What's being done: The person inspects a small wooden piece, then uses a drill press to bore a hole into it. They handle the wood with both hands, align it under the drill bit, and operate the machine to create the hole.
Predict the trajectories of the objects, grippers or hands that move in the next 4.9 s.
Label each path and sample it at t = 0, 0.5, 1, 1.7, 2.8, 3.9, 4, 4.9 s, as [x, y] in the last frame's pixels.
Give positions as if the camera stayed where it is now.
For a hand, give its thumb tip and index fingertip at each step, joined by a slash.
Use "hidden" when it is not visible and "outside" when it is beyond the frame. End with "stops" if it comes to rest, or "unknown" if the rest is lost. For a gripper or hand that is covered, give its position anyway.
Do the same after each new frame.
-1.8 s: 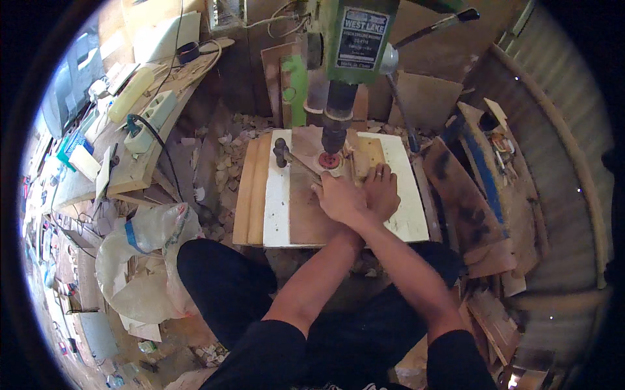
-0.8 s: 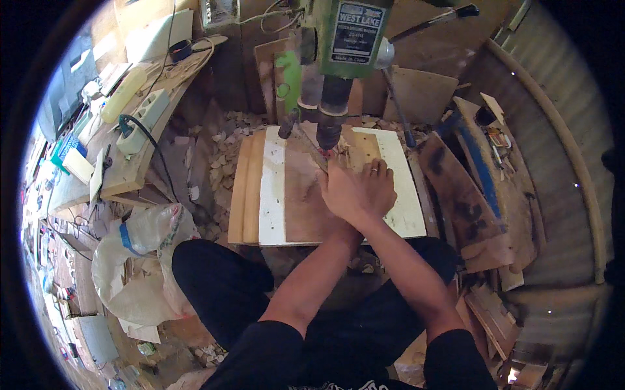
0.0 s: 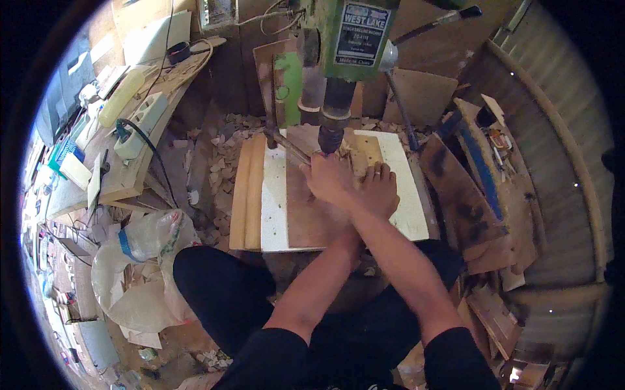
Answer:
hammer with wooden handle: [292, 149] [390, 170] [513, 271] hidden hidden hidden hidden hidden
small pale wooden rectangle: hidden hidden hidden hidden [328, 196] [337, 173] stops
drill press feed handle: [401, 108] [401, 108] [401, 108] [401, 108] [429, 36] [426, 30] stops
left hand: [391, 191]/[388, 176] [389, 193]/[387, 176] [379, 224]/[379, 208] [159, 268]/[152, 263] [304, 216]/[303, 197] [326, 193]/[316, 171] [314, 187]/[305, 168] [118, 125]/[113, 127]
right hand: [304, 167]/[315, 162] [413, 212]/[408, 209] [521, 252]/[515, 258] [518, 235]/[524, 227] [466, 13]/[469, 21] [460, 3]/[465, 15] stops

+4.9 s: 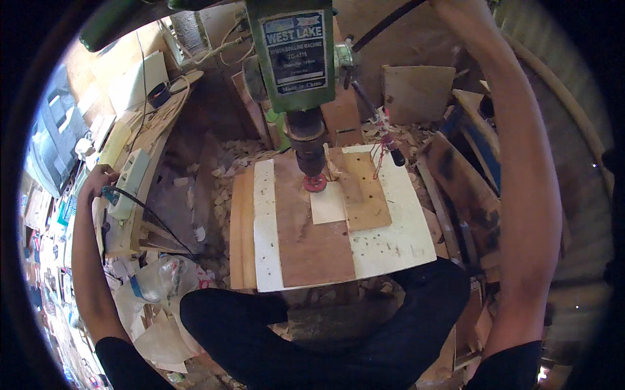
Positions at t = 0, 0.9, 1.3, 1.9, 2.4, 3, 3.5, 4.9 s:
drill press feed handle: [391, 20] [393, 21] [395, 22] [396, 20] [397, 22] [395, 19] [392, 18] [411, 20]
black power plug with cord: hidden hidden hidden [97, 173] [122, 148] hidden hidden [132, 155]
left hand: [116, 176]/[111, 179] [104, 203]/[112, 190] [108, 204]/[110, 193] [95, 157]/[100, 169] [127, 134]/[128, 146] [133, 141]/[130, 150] [128, 144]/[127, 146] [134, 144]/[127, 154]

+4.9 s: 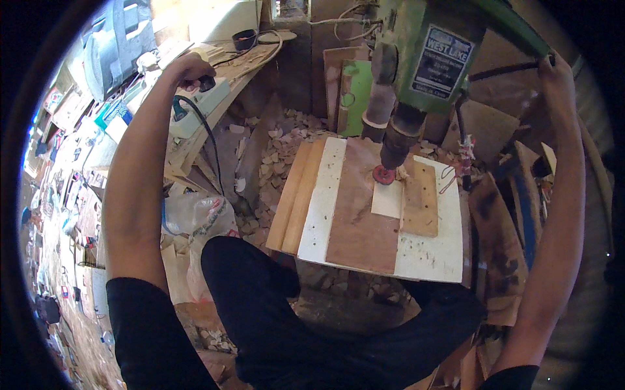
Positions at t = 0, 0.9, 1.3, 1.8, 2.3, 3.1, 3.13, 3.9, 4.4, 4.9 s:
drill press feed handle: [506, 69] [500, 67] [501, 68] [501, 67] [501, 66] [506, 69] [506, 69] [505, 69] [499, 66] [495, 63]
left hand: [212, 73]/[202, 79] [204, 74]/[191, 83] [204, 77]/[193, 81] [199, 72]/[193, 83] [204, 78]/[198, 77] [209, 71]/[201, 75] [209, 71]/[200, 75] [229, 44]/[209, 40] [290, 83]/[283, 78] [356, 139]/[360, 137]
right hand: [541, 49]/[540, 48] [534, 42]/[536, 57] [535, 43]/[537, 58] [537, 46]/[537, 59] [537, 46]/[539, 56] [540, 46]/[539, 48] [540, 46]/[539, 48] [542, 50]/[543, 52] [533, 45]/[538, 60] [529, 36]/[533, 53]

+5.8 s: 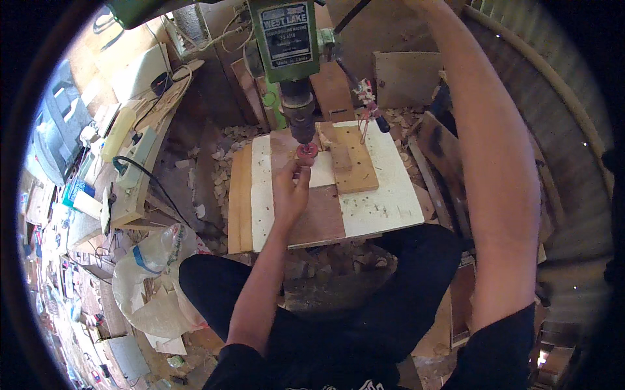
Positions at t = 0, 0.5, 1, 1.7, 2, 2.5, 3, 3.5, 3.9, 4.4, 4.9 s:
drill press feed handle: [355, 11] [358, 12] [373, 8] [374, 9] [384, 25] [382, 56] [380, 66] [378, 69] [374, 74] [368, 86] [378, 17]
left hand: [310, 172]/[306, 165] [319, 190]/[301, 177] [320, 190]/[301, 180] stops
right hand: outside outside outside outside outside/[426, 7] [419, 55]/[425, 64] [415, 77]/[418, 81] [412, 87]/[417, 89] [407, 96]/[412, 95] [393, 121]/[398, 111] outside

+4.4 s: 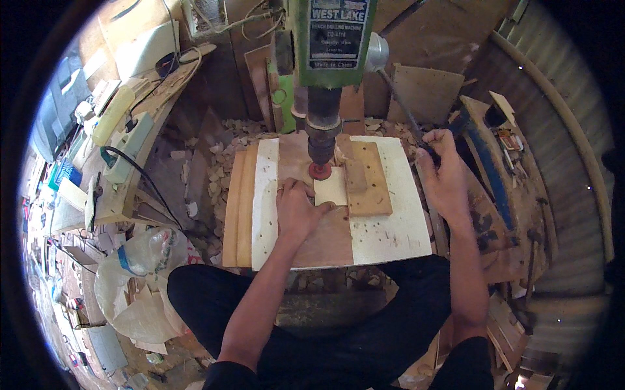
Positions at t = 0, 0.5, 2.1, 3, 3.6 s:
drill press feed handle: [402, 106] [428, 34] [395, 19] [421, 19] [417, 19]
right hand: [422, 150]/[429, 139] [473, 22]/[474, 22] outside outside outside

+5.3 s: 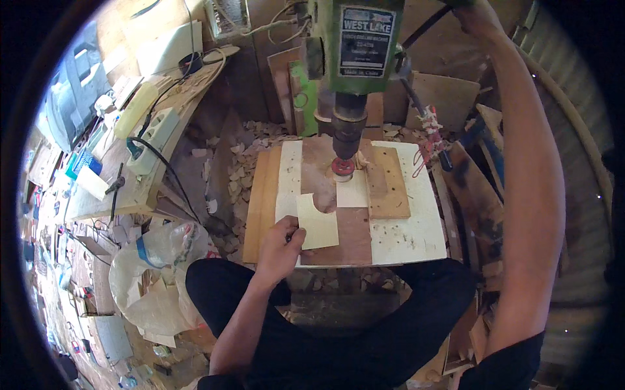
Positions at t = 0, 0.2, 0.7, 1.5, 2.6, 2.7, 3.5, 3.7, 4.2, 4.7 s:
drill press feed handle: [428, 25] [432, 28] [434, 28] [432, 31] [448, 33] [446, 35] [445, 35] [449, 42] [449, 45] [417, 33]
pale wooden piece with curved notch: [317, 224] [270, 206] [112, 178] stops
tan plywood rectangle: hidden hidden hidden hidden hidden hidden hidden [221, 372] [290, 231] [322, 221]
left hand: [303, 230]/[308, 228] [246, 218]/[249, 210] [99, 204]/[93, 191] [221, 359]/[222, 359] [238, 357]/[234, 354] [236, 355]/[232, 351] [232, 352]/[226, 344] [210, 361]/[206, 349] [282, 220]/[286, 206] [339, 200]/[329, 185]
right hand: outside [460, 9]/outside [461, 7]/outside outside/[469, 5] [476, 7]/[489, 8] [480, 10]/[491, 14] [479, 9]/[490, 14] [485, 21]/[495, 27] [483, 25]/[486, 31] outside

